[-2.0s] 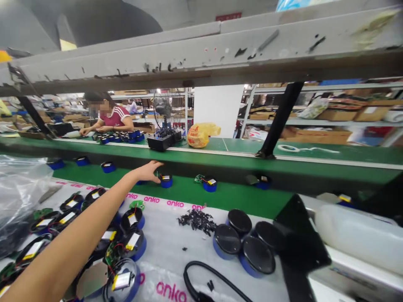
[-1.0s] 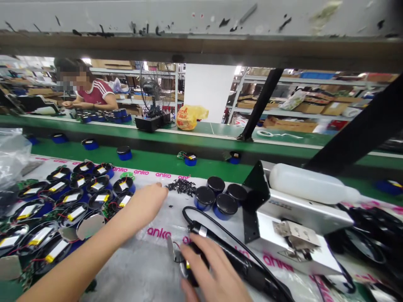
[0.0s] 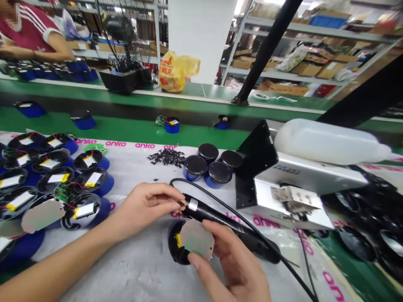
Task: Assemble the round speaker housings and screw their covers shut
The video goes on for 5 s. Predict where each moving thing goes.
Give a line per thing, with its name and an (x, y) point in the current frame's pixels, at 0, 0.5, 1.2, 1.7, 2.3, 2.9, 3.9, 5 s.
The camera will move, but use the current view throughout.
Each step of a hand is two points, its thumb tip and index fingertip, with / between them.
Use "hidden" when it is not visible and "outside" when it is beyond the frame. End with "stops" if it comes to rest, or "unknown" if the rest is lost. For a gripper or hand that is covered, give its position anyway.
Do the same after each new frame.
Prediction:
round blue speaker housing with battery and circuit board: (184, 242) (182, 241) (181, 246) (183, 243) (183, 240) (183, 241) (180, 244) (189, 250)
left hand: (179, 205)/(185, 205) (169, 218)/(191, 212) (167, 237)/(183, 223) (173, 217)/(181, 209) (174, 216)/(180, 212) (173, 219)/(181, 215) (157, 244)/(183, 234) (187, 268)/(203, 228)
right hand: (194, 250)/(203, 226) (189, 240)/(199, 219) (189, 241)/(194, 219) (189, 246)/(199, 221) (185, 245)/(201, 221) (185, 245)/(199, 221) (190, 250)/(188, 216) (205, 276)/(201, 240)

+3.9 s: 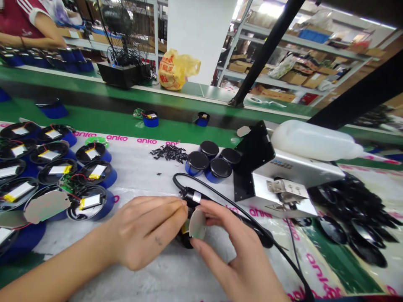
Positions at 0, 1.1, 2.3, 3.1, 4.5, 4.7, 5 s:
round blue speaker housing with battery and circuit board: (188, 230) (195, 236) (192, 236) (190, 234) hidden hidden hidden
left hand: (171, 228)/(193, 220) (196, 251)/(207, 217) (199, 228)/(203, 220) (189, 266)/(203, 221) unknown
right hand: (197, 236)/(197, 205) (211, 259)/(206, 227) (209, 252)/(196, 219) (200, 249)/(189, 232) (253, 252)/(241, 235) (334, 231)/(326, 226) (312, 234)/(314, 237)

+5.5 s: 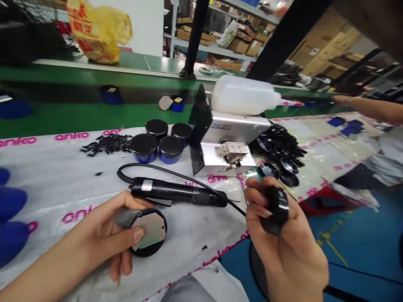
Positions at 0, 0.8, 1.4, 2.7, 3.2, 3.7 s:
round blue speaker housing with battery and circuit board: (147, 232) (145, 237) (145, 238) (131, 244) (143, 240) hidden
round black speaker cover: (275, 210) (171, 237) (172, 234) (137, 244) (146, 239) hidden
black electric screwdriver: (179, 192) (179, 192) (179, 192) (179, 192) (179, 192) (243, 173)
left hand: (154, 225)/(143, 215) (150, 231)/(156, 213) (150, 234)/(156, 217) (127, 243)/(155, 212) (159, 230)/(161, 214) unknown
right hand: (295, 227)/(273, 185) (162, 271)/(164, 220) (166, 257)/(164, 209) (125, 287)/(123, 221) (171, 241)/(165, 196) (243, 205)/(220, 177)

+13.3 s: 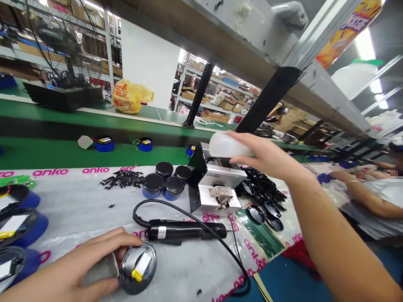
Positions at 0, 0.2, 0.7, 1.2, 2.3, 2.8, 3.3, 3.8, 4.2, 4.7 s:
round blue speaker housing with battery and circuit board: hidden (138, 267) (129, 263) (138, 271) (142, 260) (138, 262) (139, 262) (136, 262) (138, 261) (143, 272)
white plastic glue bottle: (232, 147) (224, 155) (227, 155) stops
right hand: (233, 158)/(230, 130) (225, 165)/(219, 141) (128, 277)/(121, 246) (146, 275)/(130, 255) (151, 261)/(146, 239) (147, 268)/(142, 243) (148, 270)/(143, 242) (148, 264)/(138, 240) (154, 262)/(138, 235) (164, 283)/(155, 250)

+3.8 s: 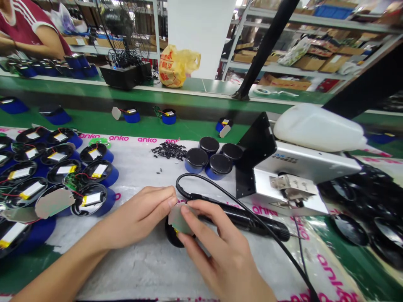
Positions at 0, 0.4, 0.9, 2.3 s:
round blue speaker housing with battery and circuit board: (178, 227) (179, 227) (183, 237) (178, 238)
left hand: (178, 197)/(168, 217) (186, 231)/(181, 210) (183, 254)/(186, 211) (180, 230)/(187, 212)
right hand: (189, 233)/(181, 208) (195, 233)/(181, 204) (204, 255)/(196, 223) (194, 242)/(178, 232)

